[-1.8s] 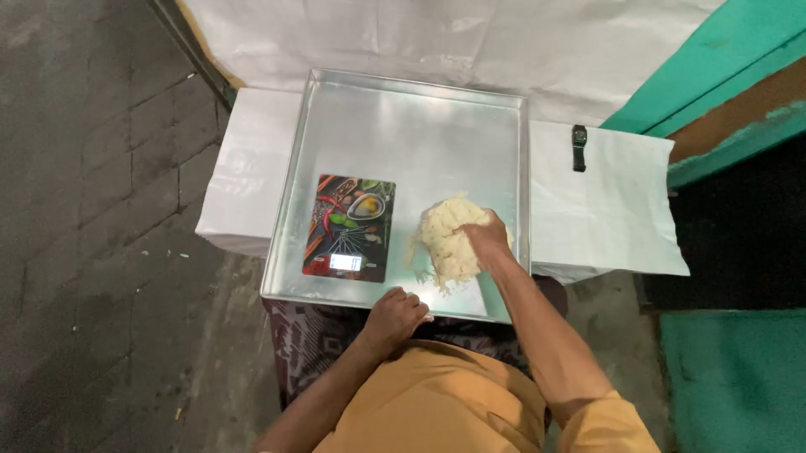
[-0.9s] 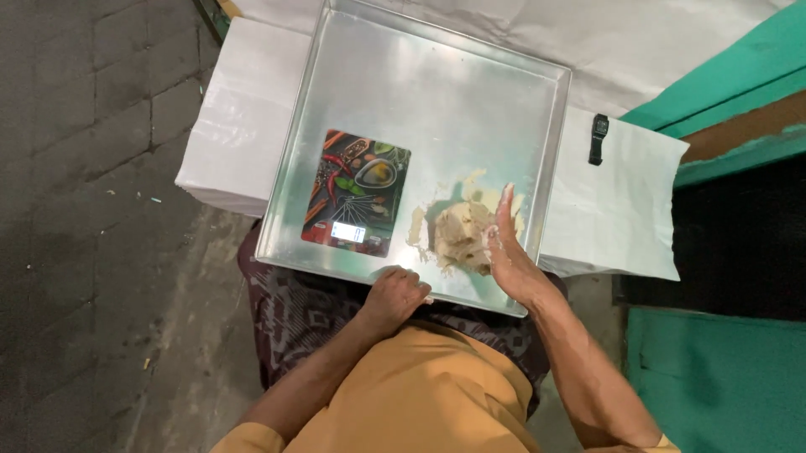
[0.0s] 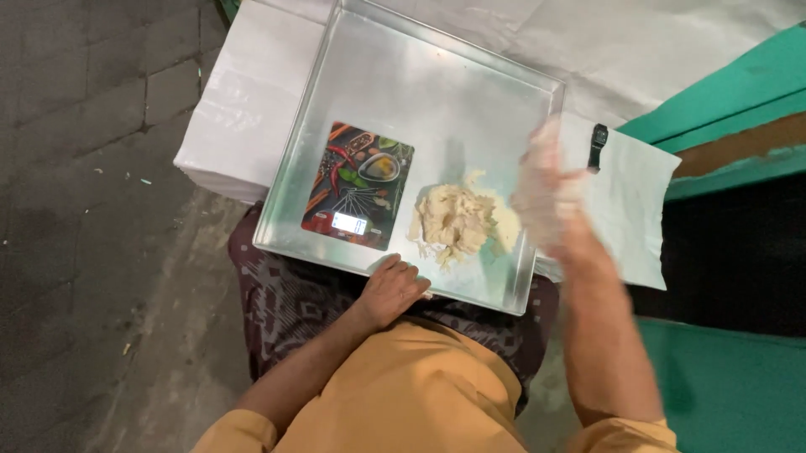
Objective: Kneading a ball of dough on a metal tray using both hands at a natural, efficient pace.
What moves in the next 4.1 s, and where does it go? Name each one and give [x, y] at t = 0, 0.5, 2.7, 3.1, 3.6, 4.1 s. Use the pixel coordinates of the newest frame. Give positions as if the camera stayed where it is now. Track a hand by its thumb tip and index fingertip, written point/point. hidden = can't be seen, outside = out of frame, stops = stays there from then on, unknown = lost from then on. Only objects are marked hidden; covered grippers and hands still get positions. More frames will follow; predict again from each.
left hand: [425, 295]/[417, 288] [425, 294]/[417, 290] [427, 287]/[420, 283] [425, 293]/[431, 274] stops
right hand: [583, 171]/[563, 111] [449, 221]/[479, 183] [718, 201]/[633, 140] [501, 246]/[505, 227] [493, 244]/[499, 225] [470, 261]/[507, 216]

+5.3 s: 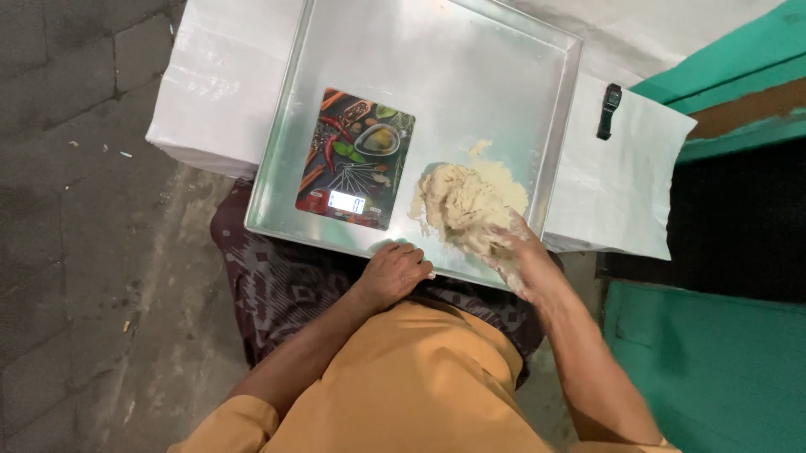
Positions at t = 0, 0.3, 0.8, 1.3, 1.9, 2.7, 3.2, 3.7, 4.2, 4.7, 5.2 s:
pale yellow dough: [463, 205] [452, 199] [441, 190] [439, 206] [547, 225] [473, 185] [478, 177] [461, 217] [452, 207] [470, 202] [467, 203]
right hand: [490, 233]/[513, 202] [481, 244]/[506, 177] [453, 209]/[451, 119] [421, 223]/[437, 183] [557, 214]/[563, 215] [479, 230]/[460, 192] [466, 241]/[485, 170] [621, 152]/[678, 72] [444, 221]/[458, 173] [467, 202]/[481, 182] [495, 192]/[481, 188]

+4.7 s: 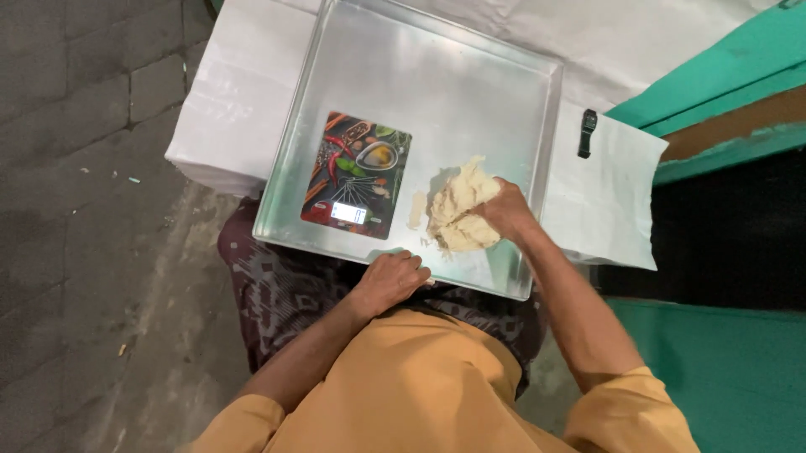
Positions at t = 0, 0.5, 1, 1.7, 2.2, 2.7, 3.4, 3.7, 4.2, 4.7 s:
pale yellow dough: [463, 211] [461, 211] [494, 168] [464, 208] [459, 205] [452, 218] [452, 208] [461, 210] [467, 219] [467, 219]
left hand: [428, 276]/[414, 278] [426, 279]/[414, 277] [426, 281]/[421, 269] [459, 252]/[462, 195] [445, 241]/[444, 190] [435, 251]/[436, 184] [446, 231]/[461, 204] [444, 227]/[449, 208] [439, 221]/[446, 208] [439, 229]/[456, 211]
right hand: [461, 210]/[473, 193] [486, 199]/[474, 197] [488, 215]/[512, 154] [527, 218]/[525, 192] [484, 211]/[519, 156] [444, 258]/[440, 198] [454, 230]/[460, 202] [457, 241]/[485, 182] [507, 230]/[530, 188] [470, 255]/[488, 213]

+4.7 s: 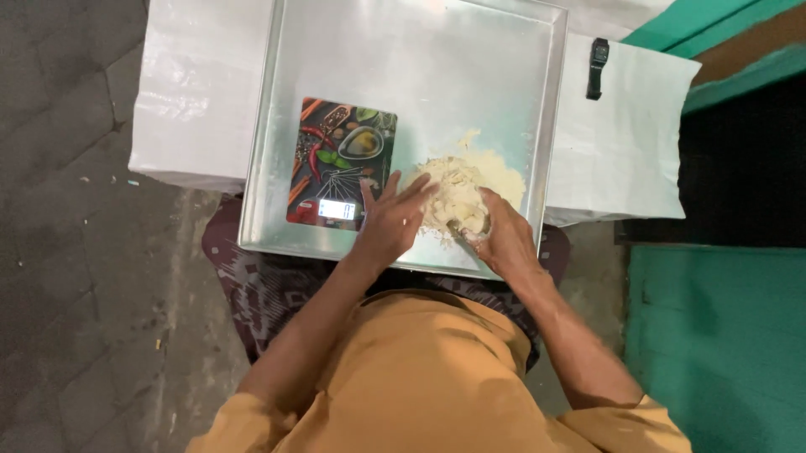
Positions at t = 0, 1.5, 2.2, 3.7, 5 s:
pale yellow dough: [455, 198] [440, 210] [491, 177] [458, 192] [457, 192]
left hand: [423, 214]/[439, 192] [423, 268]/[407, 272] [415, 259]/[402, 256] [413, 267]/[413, 252] [422, 261]/[408, 258]
right hand: [460, 239]/[476, 189] [438, 229]/[440, 199] [506, 168]/[535, 154] [485, 224]/[477, 180] [454, 215]/[489, 151]

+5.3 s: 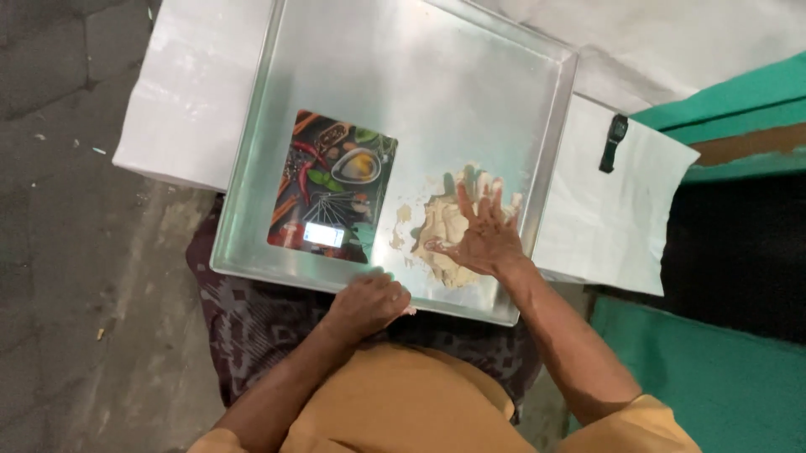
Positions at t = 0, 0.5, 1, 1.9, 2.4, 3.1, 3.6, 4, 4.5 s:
pale yellow dough: [452, 235] [454, 231] [459, 230] [459, 230] [449, 236] [455, 260] [470, 275] [474, 273] [481, 275]
left hand: [410, 304]/[399, 298] [410, 302]/[397, 295] [412, 306]/[412, 289] [407, 308]/[408, 291] [406, 304]/[394, 292] [400, 304]/[382, 298] stops
right hand: [428, 247]/[461, 184] [509, 189]/[491, 176] [557, 257]/[613, 168] [496, 253]/[508, 230] [422, 261]/[450, 197] [447, 267]/[470, 243] [471, 287]/[494, 265] [479, 293]/[502, 270] [496, 297]/[520, 273]

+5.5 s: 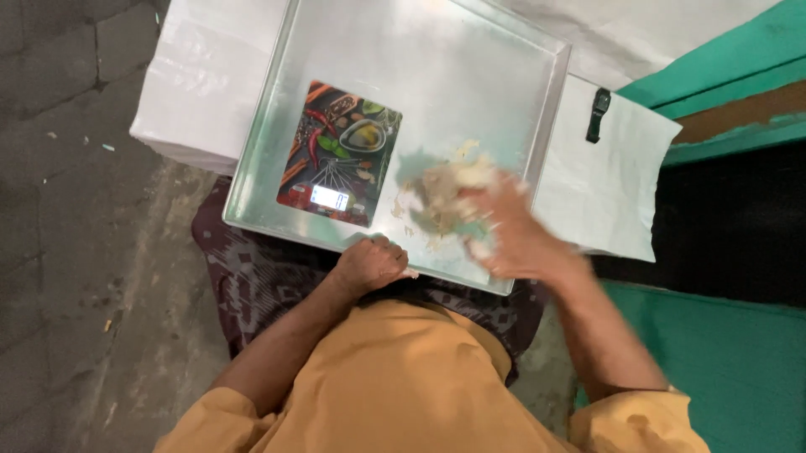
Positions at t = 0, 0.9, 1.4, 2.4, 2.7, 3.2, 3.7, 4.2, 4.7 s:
pale yellow dough: [451, 195] [466, 183] [456, 180] [456, 196] [440, 193] [444, 200] [446, 208] [435, 206] [435, 222]
right hand: [464, 232]/[450, 197] [485, 192]/[523, 143] [404, 221]/[418, 177] [497, 188]/[511, 127] [425, 218]/[463, 159] [430, 237]/[459, 186] [521, 187]/[538, 128] [417, 230]/[431, 168] [426, 239]/[446, 206]

